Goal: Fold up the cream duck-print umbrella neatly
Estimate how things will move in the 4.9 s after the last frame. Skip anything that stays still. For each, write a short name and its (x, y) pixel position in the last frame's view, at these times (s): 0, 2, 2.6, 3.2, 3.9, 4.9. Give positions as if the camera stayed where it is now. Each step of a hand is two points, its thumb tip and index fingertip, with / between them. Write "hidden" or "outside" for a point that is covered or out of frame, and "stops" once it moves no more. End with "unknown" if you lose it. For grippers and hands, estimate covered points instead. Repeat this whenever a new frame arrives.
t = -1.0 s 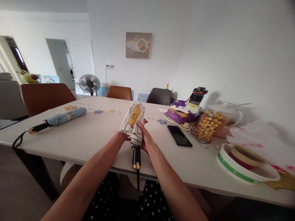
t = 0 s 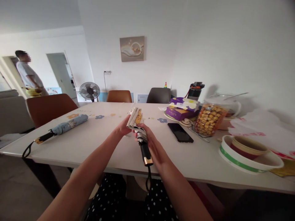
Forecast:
cream duck-print folding umbrella: (139, 129) (140, 134) (143, 136) (138, 133) (143, 115) (142, 116)
left hand: (133, 114)/(140, 117) (127, 118)/(124, 117) (135, 108)/(143, 111) (141, 106)/(140, 108) (151, 104)/(153, 98) (150, 105)/(150, 100)
right hand: (137, 125)/(134, 127) (141, 118)/(137, 127) (143, 120)/(133, 127) (133, 124)/(130, 125) (137, 121)/(138, 116) (135, 125)/(141, 119)

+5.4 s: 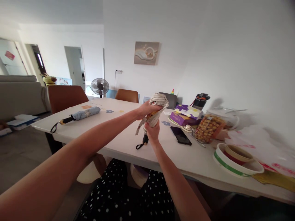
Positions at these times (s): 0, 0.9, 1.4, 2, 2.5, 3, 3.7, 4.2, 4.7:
cream duck-print folding umbrella: (153, 114) (149, 117) (144, 122) (144, 120) (142, 123) (145, 123) (143, 123) (138, 124) (139, 126)
left hand: (162, 108)/(162, 106) (145, 115)/(143, 115) (142, 117)/(137, 118) (147, 116)/(143, 118) (144, 116)/(138, 119) (138, 122)/(135, 125) (140, 121)/(141, 124) unknown
right hand: (145, 121)/(151, 118) (144, 119)/(144, 119) (146, 119)/(141, 125) (146, 119)/(139, 123) (139, 125)/(139, 126) (144, 122)/(142, 124) (147, 122)/(140, 126) (141, 122)/(133, 126) (139, 123)/(138, 126)

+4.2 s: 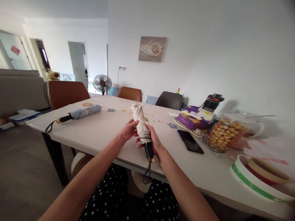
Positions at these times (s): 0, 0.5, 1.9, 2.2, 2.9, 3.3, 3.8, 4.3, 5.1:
right hand: (147, 125)/(137, 130) (145, 126)/(142, 129) (149, 125)/(141, 133) (145, 125)/(139, 131) (143, 128)/(141, 133) (142, 128)/(143, 135) (150, 123)/(150, 130) (149, 127)/(148, 131) (151, 129)/(150, 132)

